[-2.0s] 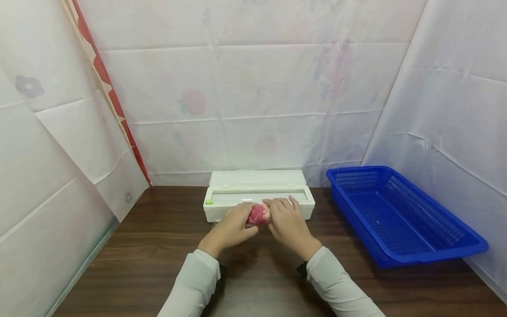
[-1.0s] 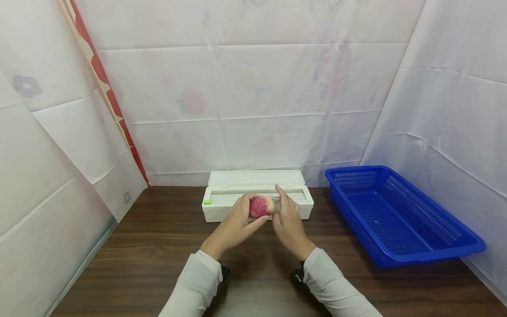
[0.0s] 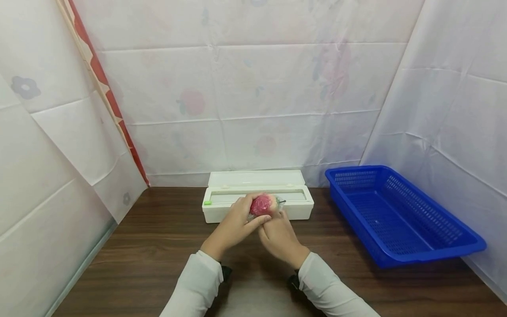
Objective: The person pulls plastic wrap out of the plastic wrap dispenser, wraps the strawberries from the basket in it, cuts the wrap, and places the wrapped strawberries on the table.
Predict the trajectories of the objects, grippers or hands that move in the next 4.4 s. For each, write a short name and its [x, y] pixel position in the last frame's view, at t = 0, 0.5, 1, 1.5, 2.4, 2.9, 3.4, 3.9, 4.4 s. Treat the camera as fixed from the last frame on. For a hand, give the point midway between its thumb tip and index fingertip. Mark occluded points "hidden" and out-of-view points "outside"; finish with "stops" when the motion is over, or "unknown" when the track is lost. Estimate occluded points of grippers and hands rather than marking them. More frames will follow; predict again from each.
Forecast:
left hand: [260, 207] [254, 205] [254, 205] [254, 205] [253, 206] [255, 206] [251, 202] [241, 197] [242, 197]
right hand: [250, 221] [263, 211] [267, 202] [262, 201] [255, 204] [250, 214] [259, 198] [265, 193] [264, 194]

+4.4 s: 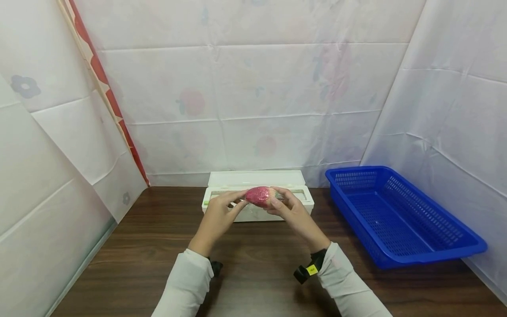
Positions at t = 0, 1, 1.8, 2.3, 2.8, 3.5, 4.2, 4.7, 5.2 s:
plastic-wrapped red strawberry: [260, 196] [261, 199] [260, 205] [261, 205] [259, 206] [262, 207] stops
left hand: [242, 197] [248, 196] [254, 202] [254, 203] [252, 204] [257, 207] [257, 213] [255, 209] [257, 206]
right hand: [264, 194] [263, 199] [261, 199] [259, 201] [260, 201] [256, 205] [262, 211] [265, 206] [266, 213]

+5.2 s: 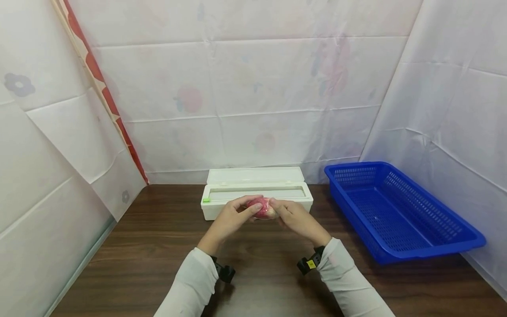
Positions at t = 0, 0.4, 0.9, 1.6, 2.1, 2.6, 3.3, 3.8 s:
plastic-wrapped red strawberry: [261, 207] [261, 206] [260, 207] [259, 207] [259, 209] [260, 218] [261, 227] [262, 235]
left hand: [256, 203] [255, 205] [254, 213] [251, 212] [247, 213] [247, 222] [248, 232] [249, 239]
right hand: [264, 210] [272, 206] [271, 205] [258, 205] [259, 210] [259, 220] [259, 229] [259, 236]

